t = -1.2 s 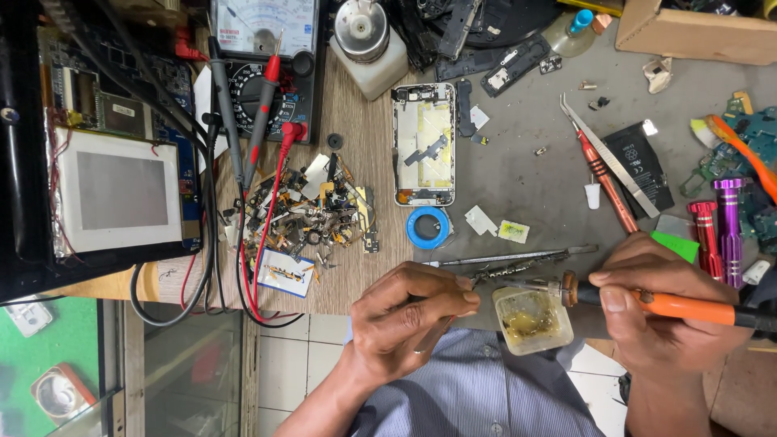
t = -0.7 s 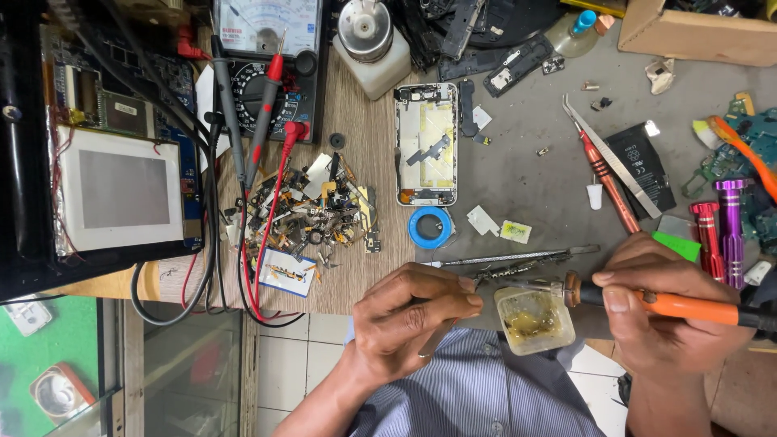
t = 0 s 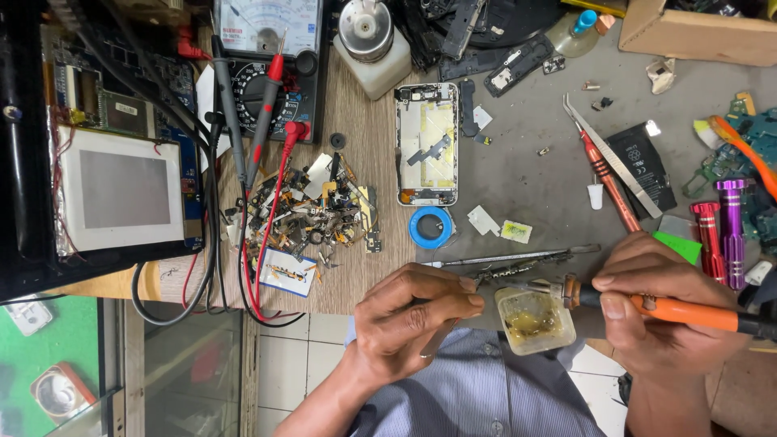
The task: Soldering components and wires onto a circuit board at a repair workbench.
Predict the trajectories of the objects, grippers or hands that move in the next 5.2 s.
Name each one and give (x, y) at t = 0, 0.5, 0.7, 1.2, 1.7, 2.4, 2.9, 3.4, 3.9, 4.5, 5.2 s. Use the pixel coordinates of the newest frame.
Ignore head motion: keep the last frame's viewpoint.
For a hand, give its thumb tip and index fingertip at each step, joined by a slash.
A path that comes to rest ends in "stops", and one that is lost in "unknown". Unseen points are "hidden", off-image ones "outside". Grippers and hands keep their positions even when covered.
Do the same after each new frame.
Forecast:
orange-handled soldering iron: (664, 308) (668, 305) (666, 303) (665, 307) (666, 305) (677, 324) (731, 287) (662, 291) (670, 289) (669, 288) (659, 283)
narrow dark phone circuit board: (523, 267) (524, 267) (523, 267) (522, 266) (522, 266) (518, 270) (518, 271) (527, 284) (530, 288) (528, 288) (535, 289)
right hand: (608, 290)/(607, 281) (615, 285)/(611, 277) (612, 284)/(607, 274) (610, 287)/(610, 275) (613, 286)/(612, 274) (632, 308)/(618, 304) (711, 273)/(695, 274) (622, 275)/(602, 268) (633, 271)/(615, 266) (630, 271)/(615, 268) (622, 265)/(607, 268)

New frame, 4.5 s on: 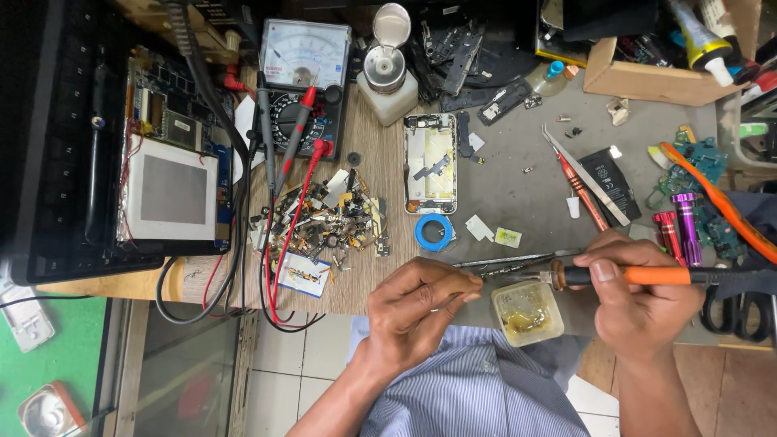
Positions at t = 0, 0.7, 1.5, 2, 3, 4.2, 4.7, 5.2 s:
orange-handled soldering iron: (635, 276) (627, 273) (717, 265) (663, 248) (639, 244) (641, 231) (640, 236) (640, 239)
narrow dark phone circuit board: (516, 266) (522, 268) (559, 210) (545, 187) (531, 180) stops
left hand: (469, 294)/(478, 284) (473, 294)/(479, 285) (497, 233)/(510, 231) (493, 205)/(504, 194) (484, 207)/(493, 189) stops
right hand: (602, 262)/(591, 263) (596, 259)/(584, 264) (706, 247)/(686, 249) (638, 229)/(621, 226) (606, 227)/(603, 222) (599, 224)/(598, 213) (599, 227)/(603, 209) (604, 227)/(604, 227)

